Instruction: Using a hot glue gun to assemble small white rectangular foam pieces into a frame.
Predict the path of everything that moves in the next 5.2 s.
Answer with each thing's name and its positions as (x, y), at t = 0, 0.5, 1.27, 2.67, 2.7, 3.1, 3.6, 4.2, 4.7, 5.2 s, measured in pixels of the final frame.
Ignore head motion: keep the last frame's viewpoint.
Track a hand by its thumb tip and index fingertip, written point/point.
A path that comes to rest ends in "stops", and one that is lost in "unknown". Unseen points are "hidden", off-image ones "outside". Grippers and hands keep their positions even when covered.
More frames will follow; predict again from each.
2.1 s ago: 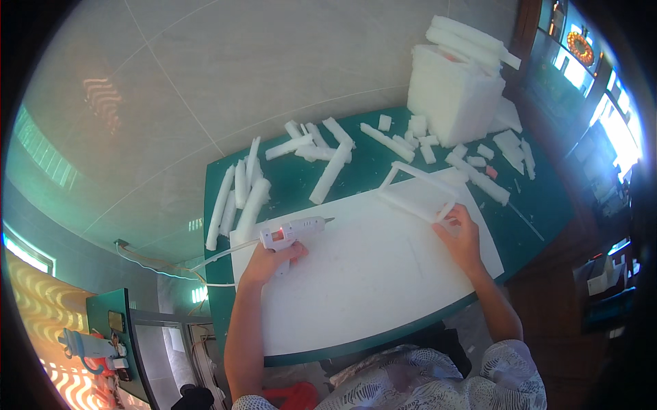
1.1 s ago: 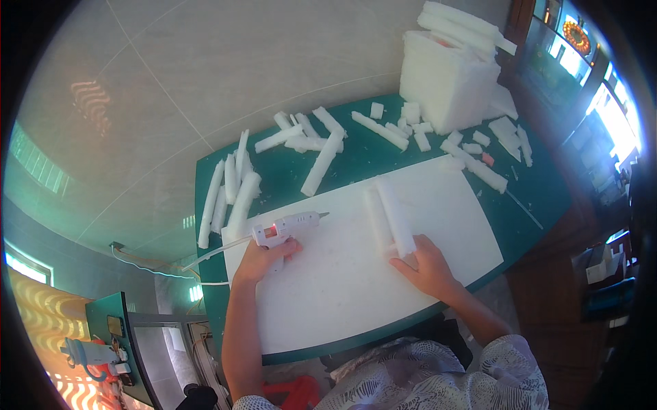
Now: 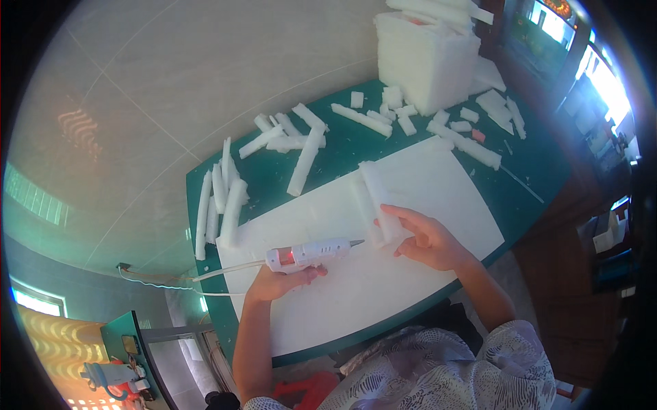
white hot glue gun: (307, 253) (322, 258) (329, 259) (324, 259) (324, 259) (320, 261) (308, 256) (300, 253) stops
left hand: (314, 274)/(318, 258) (328, 278)/(334, 261) (336, 279)/(339, 266) (330, 279)/(330, 269) (330, 278)/(330, 269) (325, 282)/(330, 266) (316, 276)/(319, 263) (309, 273)/(310, 260) stops
right hand: (400, 249)/(383, 208) (398, 252)/(375, 207) (399, 252)/(376, 207) (402, 251)/(377, 204) (402, 252)/(377, 205) (402, 254)/(376, 208) (399, 248)/(374, 212) (398, 244)/(375, 211) (391, 233)/(375, 214) (393, 234)/(375, 213)

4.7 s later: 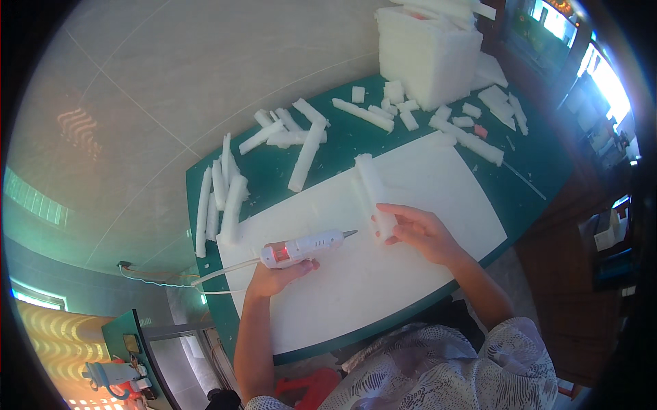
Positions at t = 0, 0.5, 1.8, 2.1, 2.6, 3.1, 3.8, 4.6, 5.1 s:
white hot glue gun: (301, 248) (302, 246) (305, 242) (306, 242) (305, 241) (297, 234) stops
rectangular white foam frame: (376, 199) (376, 199) (375, 199) (375, 200) (375, 199) (374, 199) (375, 198) (407, 198) (404, 206)
left hand: (309, 266)/(309, 255) (309, 265)/(310, 251) (313, 263)/(312, 249) (314, 262)/(313, 249) (314, 261)/(312, 247) (305, 251)/(307, 239) (307, 250)/(307, 238) (303, 255)/(304, 239) (300, 256)/(303, 239)
right hand: (394, 229)/(378, 209) (396, 229)/(378, 208) (394, 231)/(380, 212) (393, 230)/(380, 212) (393, 230)/(380, 212) (395, 231)/(380, 213) (393, 230)/(380, 212) (471, 214)/(432, 174) (474, 218)/(428, 178)

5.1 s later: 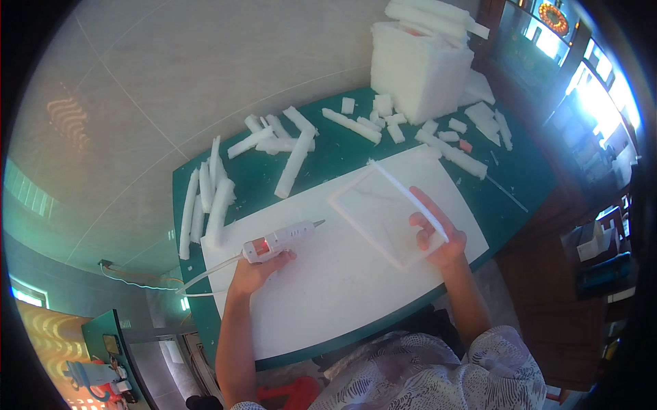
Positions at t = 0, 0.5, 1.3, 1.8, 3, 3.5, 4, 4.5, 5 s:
rectangular white foam frame: (388, 215) (386, 215) (391, 210) (396, 199) (416, 197) (425, 188) (429, 191) (433, 154) (420, 187)
right hand: (457, 228)/(412, 189) (451, 235)/(410, 189) (450, 232)/(417, 183) (443, 232)/(413, 190) (437, 224)/(421, 204) (445, 215)/(419, 201) (442, 220)/(420, 199) (446, 182)/(431, 162) (438, 196)/(422, 183)

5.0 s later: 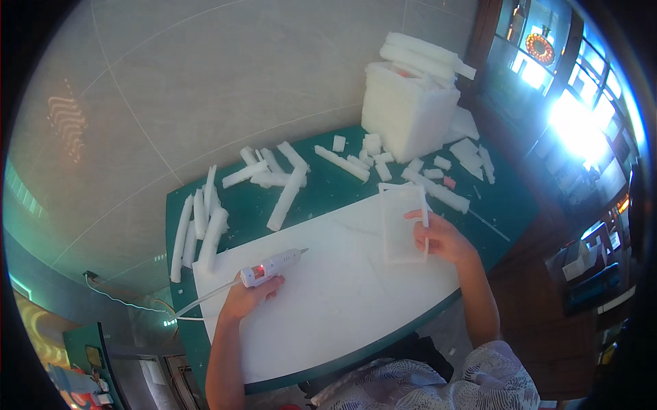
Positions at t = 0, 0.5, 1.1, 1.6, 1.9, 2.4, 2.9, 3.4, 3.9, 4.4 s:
rectangular white foam frame: (404, 222) (430, 220) (428, 224) (438, 226) (435, 219) (437, 221) (442, 236) (438, 246) (454, 212) (461, 53)
right hand: (422, 231)/(406, 218) (428, 218)/(405, 220) (426, 220)/(403, 224) (420, 225)/(410, 227) (416, 229)/(406, 230) (419, 228)/(403, 221) (423, 238)/(413, 235) (425, 236)/(415, 236) (435, 221)/(423, 217) (465, 62)/(471, 55)

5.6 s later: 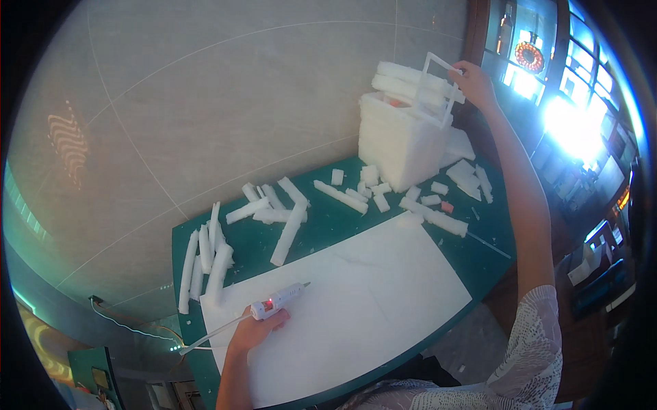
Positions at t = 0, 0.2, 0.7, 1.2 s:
rectangular white foam frame: (436, 90) (434, 86) (424, 73) (428, 69)
right hand: (448, 72)/(453, 68) (449, 68)/(455, 69) (456, 69)/(455, 76) (469, 71)/(464, 74)

